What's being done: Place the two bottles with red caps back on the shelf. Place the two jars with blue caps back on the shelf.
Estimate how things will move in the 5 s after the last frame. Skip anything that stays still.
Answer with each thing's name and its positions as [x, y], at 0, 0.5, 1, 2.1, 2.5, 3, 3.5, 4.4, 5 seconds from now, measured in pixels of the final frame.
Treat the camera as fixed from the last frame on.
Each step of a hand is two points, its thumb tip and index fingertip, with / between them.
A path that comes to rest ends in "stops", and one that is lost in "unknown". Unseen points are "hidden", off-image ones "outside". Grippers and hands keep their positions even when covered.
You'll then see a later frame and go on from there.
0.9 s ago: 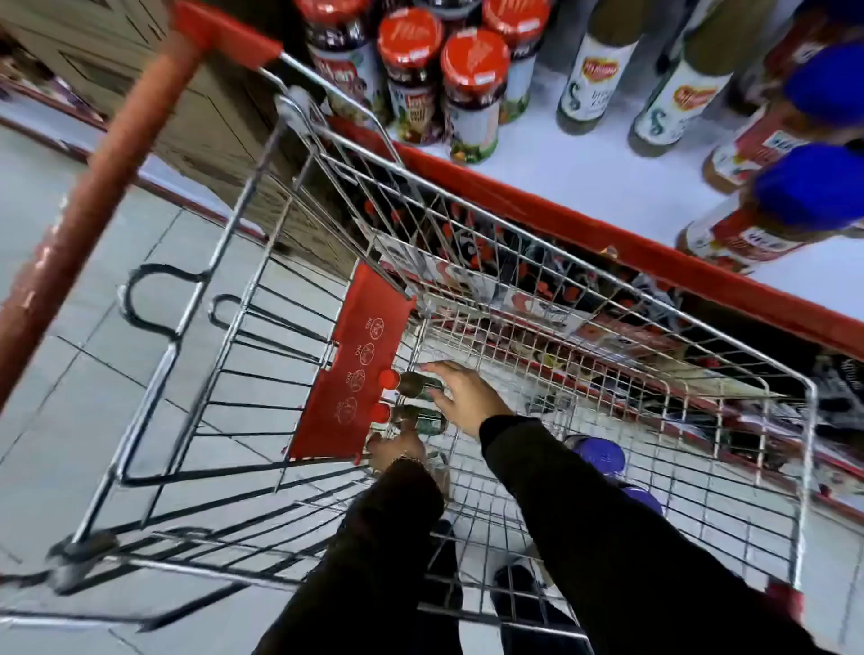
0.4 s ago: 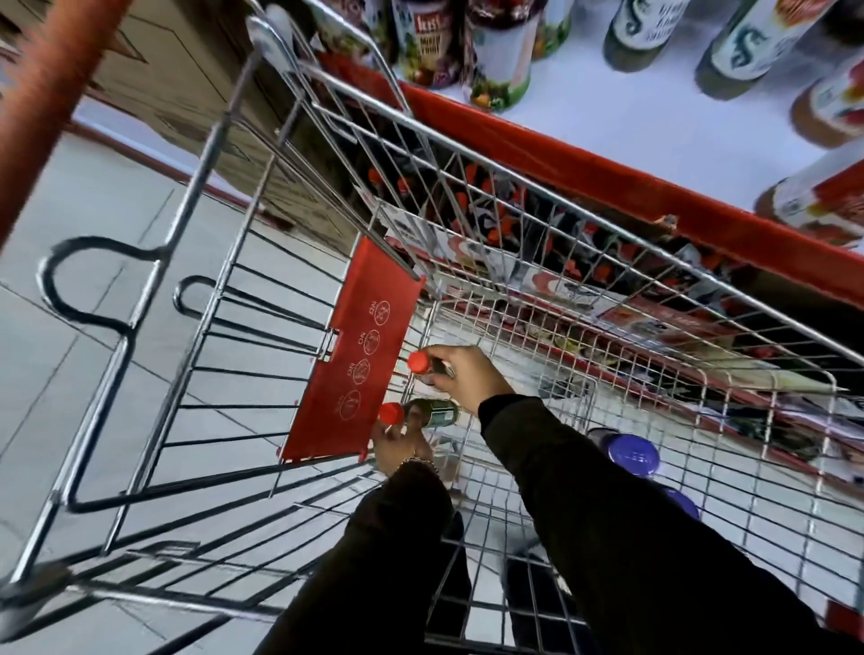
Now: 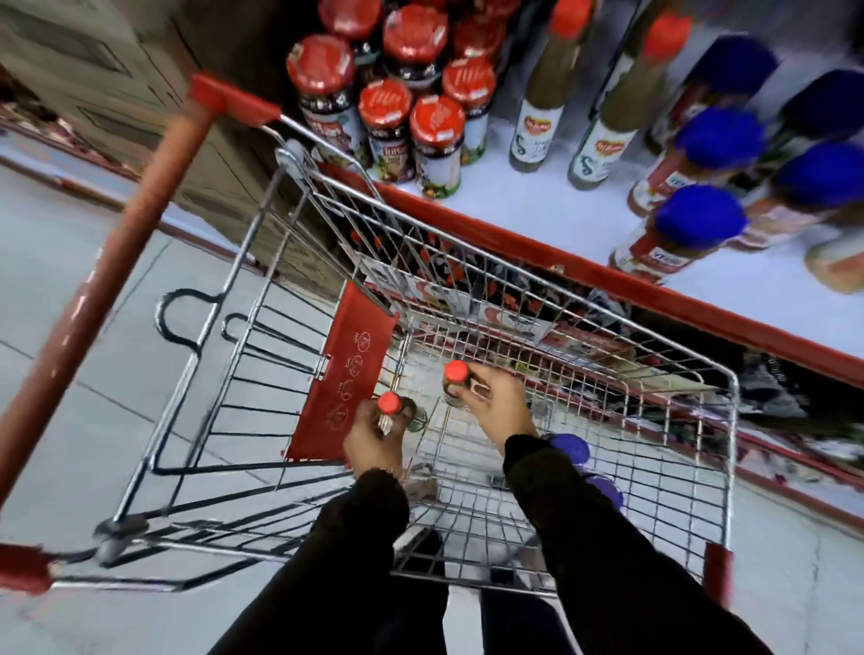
green sauce bottle with red cap: [400, 411] [440, 309] [519, 147] [510, 162] stops
green sauce bottle with red cap: [456, 381] [539, 304] [602, 177] [583, 188] stops
dark jar with blue cap: [567, 450] [567, 450] [567, 450] [567, 450] [567, 450] [563, 449] [573, 431] [783, 263] [769, 267]
orange jar with blue cap: [606, 492] [606, 492] [606, 492] [606, 492] [606, 492] [594, 484] [654, 473] outside outside
left hand: [407, 415]/[391, 409] [455, 325]/[443, 292] [537, 137]/[528, 91] [560, 350]/[543, 294] [556, 462]/[553, 415] [559, 471]/[560, 439] [584, 462]/[566, 423] [832, 308]/[803, 236] [805, 309]/[773, 245]
right hand: [450, 391]/[459, 366] [527, 315]/[553, 285] [609, 156]/[635, 136] [631, 380]/[636, 346] [617, 522]/[627, 476] [593, 507]/[600, 470] [637, 502]/[662, 450] outside outside

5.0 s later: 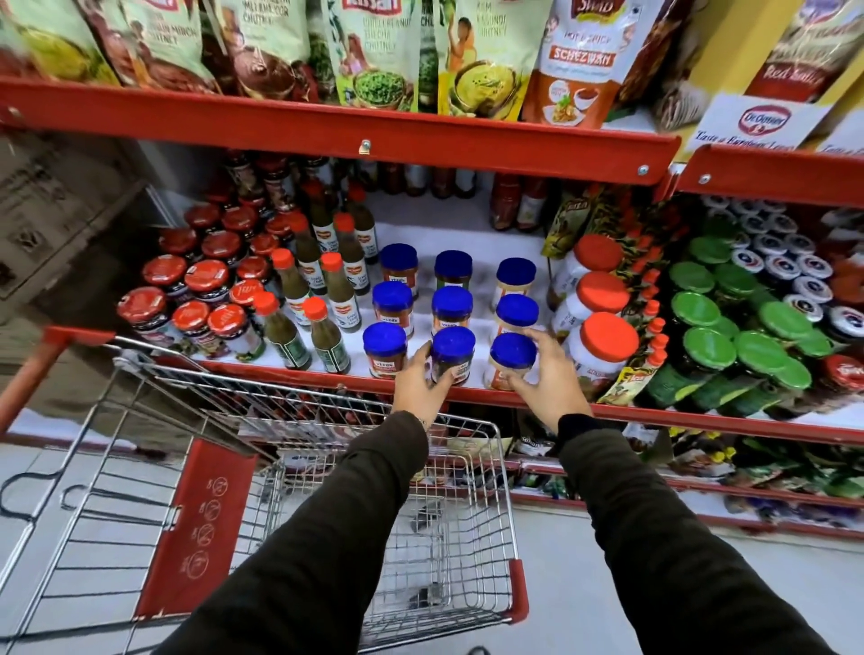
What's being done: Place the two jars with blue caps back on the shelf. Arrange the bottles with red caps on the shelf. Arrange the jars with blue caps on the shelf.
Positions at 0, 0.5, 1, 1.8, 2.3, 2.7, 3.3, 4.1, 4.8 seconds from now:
left hand: [452, 375]/[433, 344] [306, 357]/[297, 329] [275, 324]/[275, 305] [273, 327]/[271, 307] [271, 329]/[269, 309] [280, 328]/[268, 316] [304, 346]/[284, 336] [422, 342]/[443, 342] [418, 371]/[427, 373]
right hand: [507, 375]/[521, 335] [364, 338]/[394, 303] [303, 325]/[323, 312] [309, 330]/[321, 314] [311, 336]/[322, 318] [313, 335]/[323, 317] [390, 326]/[398, 314] [475, 336]/[453, 337] [515, 374]/[497, 382]

